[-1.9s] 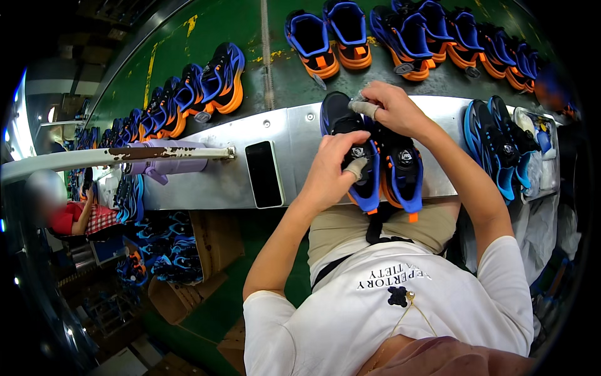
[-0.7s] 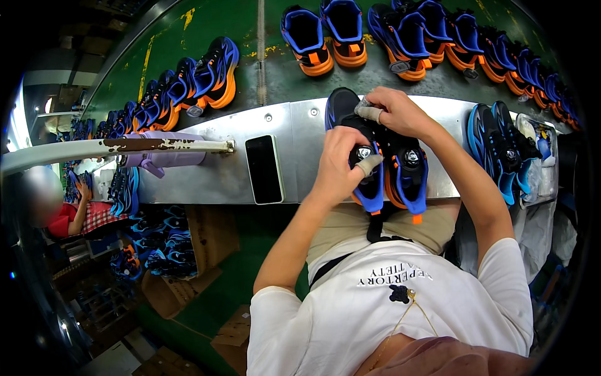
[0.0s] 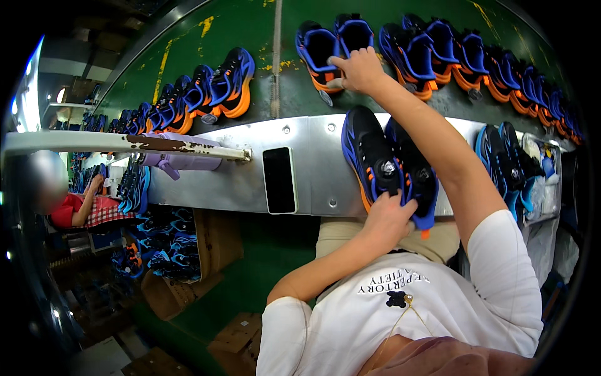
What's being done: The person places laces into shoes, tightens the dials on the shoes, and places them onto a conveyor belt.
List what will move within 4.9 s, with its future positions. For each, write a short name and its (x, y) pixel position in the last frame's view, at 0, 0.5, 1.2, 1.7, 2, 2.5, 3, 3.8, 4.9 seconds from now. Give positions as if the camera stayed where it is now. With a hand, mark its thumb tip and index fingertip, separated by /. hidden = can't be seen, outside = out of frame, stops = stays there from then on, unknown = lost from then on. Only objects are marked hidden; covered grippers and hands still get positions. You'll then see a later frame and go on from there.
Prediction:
black, blue and orange sneaker: (372, 160) (262, 67) (248, 83) stops
black, blue and orange sneaker: (416, 177) (306, 77) (298, 73) stops
black, blue and orange sneaker: (318, 58) (343, 18) (370, 169) (369, 165) (375, 163) (378, 167) (381, 170) (384, 170) (398, 173)
black, blue and orange sneaker: (356, 39) (385, 26) (419, 170) (416, 167) (421, 165) (423, 169) (423, 173) (429, 175) (431, 170)
left hand: (404, 220)/(413, 200) (304, 96)/(294, 80) (378, 204)/(353, 153) (370, 192)/(388, 171) (386, 197)/(397, 176) (405, 202)/(402, 174) (406, 179)/(404, 172) (401, 184)/(403, 164) (436, 202)/(442, 202)
right hand: (330, 86)/(333, 62) (379, 12)/(376, 15) (438, 175)/(446, 141) (432, 187)/(418, 165) (433, 188)/(422, 176) (433, 188)/(421, 177) (436, 185)/(437, 169) (432, 197)/(431, 176) (439, 193)/(442, 171)

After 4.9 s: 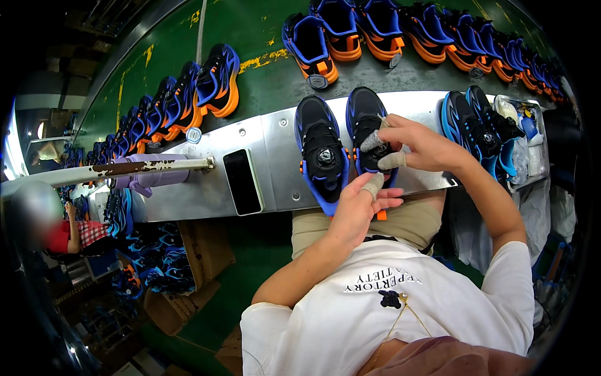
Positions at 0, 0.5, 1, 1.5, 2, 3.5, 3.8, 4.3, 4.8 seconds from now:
black, blue and orange sneaker: (322, 153) (322, 153) (322, 153) (322, 153) (331, 149) (342, 152) stops
black, blue and orange sneaker: (370, 141) (372, 139) (371, 142) (376, 146) (378, 150) (385, 152) stops
left hand: (378, 173)/(389, 172) (376, 172)/(388, 167) (381, 177)/(390, 171) (336, 159)/(352, 163) (342, 159)/(339, 140) (362, 161)/(346, 145) (335, 171)/(334, 159) (344, 178)/(354, 169) (343, 175)/(354, 169)
right hand: (380, 163)/(381, 140) (382, 161)/(378, 141) (381, 168)/(382, 148) (376, 163)/(379, 145) (358, 113)/(359, 105) (339, 114)/(337, 97) (340, 109)/(343, 104) (346, 168)/(350, 153) (359, 161)/(346, 145)

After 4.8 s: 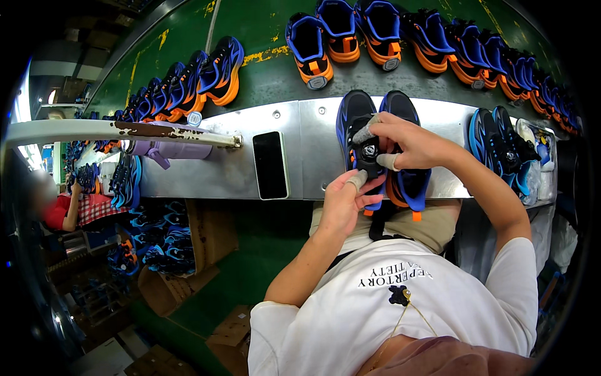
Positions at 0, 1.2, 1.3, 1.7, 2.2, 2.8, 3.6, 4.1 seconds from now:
black, blue and orange sneaker: (362, 149) (326, 148) (292, 141) (226, 68) stops
black, blue and orange sneaker: (407, 155) (374, 162) (336, 138) (259, 56) stops
black, blue and orange sneaker: (309, 49) (300, 36) (295, 21) (348, 104) (361, 165) (366, 167) stops
black, blue and orange sneaker: (339, 29) (334, 25) (334, 29) (405, 76) (405, 145) (408, 149) stops
left hand: (360, 174)/(371, 169) (368, 209)/(359, 187) (346, 178)/(329, 156) (295, 100)/(288, 84) (363, 176)/(367, 140) (377, 185)/(388, 173) (391, 178)/(387, 159) (390, 184)/(392, 172)
right hand: (379, 162)/(367, 143) (308, 52)/(315, 39) (305, 17)/(316, 20) (407, 135)/(409, 102) (429, 158)/(431, 124) (424, 175)/(418, 162) (423, 164)/(419, 147) (423, 163)/(427, 147)

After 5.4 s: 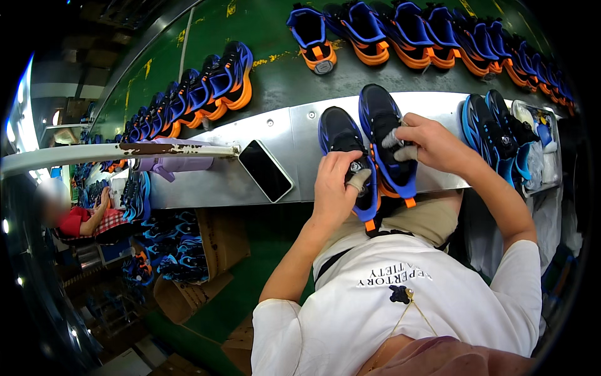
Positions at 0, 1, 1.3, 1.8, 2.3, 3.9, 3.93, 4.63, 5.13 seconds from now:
black, blue and orange sneaker: (348, 162) (348, 158) (348, 158) (348, 158) (348, 158) (357, 158) stops
left hand: (363, 173)/(359, 155) (399, 165)/(406, 157) (396, 165)/(403, 158) (397, 166)/(404, 160) (397, 165)/(405, 160) (376, 174)/(377, 160) (377, 172)/(376, 158) (376, 167)/(375, 151) (372, 171)/(371, 147)
right hand: (397, 161)/(396, 142) (397, 154)/(394, 133) (398, 152)/(397, 134) (401, 164)/(396, 143) (397, 154)/(394, 134) (344, 118)/(339, 98) (339, 119)/(335, 101) (331, 112)/(335, 110) (326, 115)/(333, 114)

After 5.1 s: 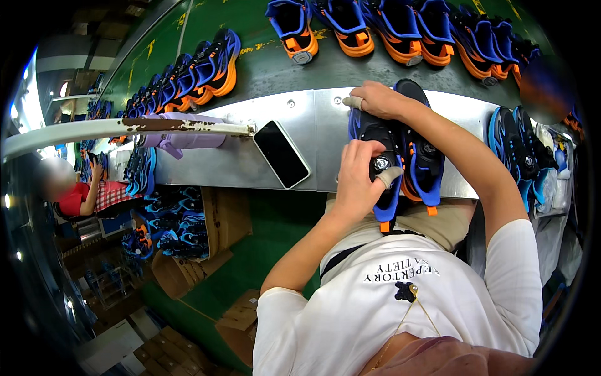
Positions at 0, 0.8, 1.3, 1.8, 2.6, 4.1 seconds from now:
black, blue and orange sneaker: (377, 158) (376, 160) (375, 157) (376, 156) (391, 149) (309, 33)
black, blue and orange sneaker: (420, 146) (420, 146) (420, 146) (420, 146) (431, 168) (350, 32)
black, blue and orange sneaker: (292, 28) (292, 28) (292, 28) (292, 28) (271, 23) (390, 160)
black, blue and orange sneaker: (347, 24) (347, 24) (347, 24) (347, 24) (313, 1) (442, 155)
left hand: (389, 171)/(391, 146) (396, 171)/(387, 161) (371, 189)/(383, 189) (375, 183)/(388, 177) (413, 214)/(428, 185) (397, 209)/(394, 197)
right hand: (345, 103)/(352, 102) (345, 102)/(356, 102) (378, 167)/(375, 151) (394, 176)/(386, 158) (311, 45)/(312, 28) (430, 219)/(427, 199)

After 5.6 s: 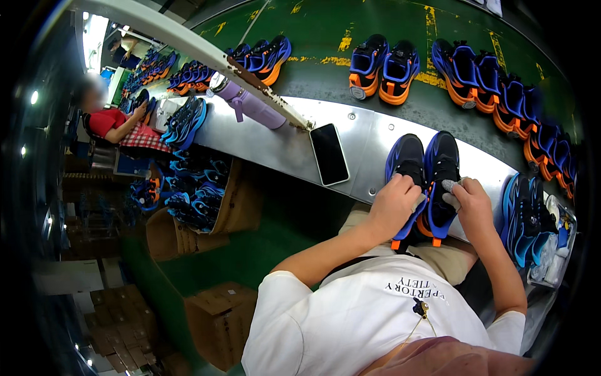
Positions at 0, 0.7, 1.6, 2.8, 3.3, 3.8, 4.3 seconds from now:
black, blue and orange sneaker: (406, 182) (416, 185) (420, 185) stops
black, blue and orange sneaker: (440, 184) (456, 186) (460, 184) (457, 187) (460, 183) (461, 187) (463, 188)
left hand: (419, 201)/(420, 190) (414, 200)/(420, 187) (421, 205)/(431, 185) (425, 200)/(427, 188) (447, 219)/(450, 219) (452, 214)/(458, 212) (456, 211)/(461, 211)
right hand: (449, 198)/(451, 188) (442, 199)/(444, 182) (450, 205)/(457, 189) (455, 205)/(459, 188) (452, 208)/(457, 189) (456, 206)/(457, 193) (461, 208)/(461, 193)

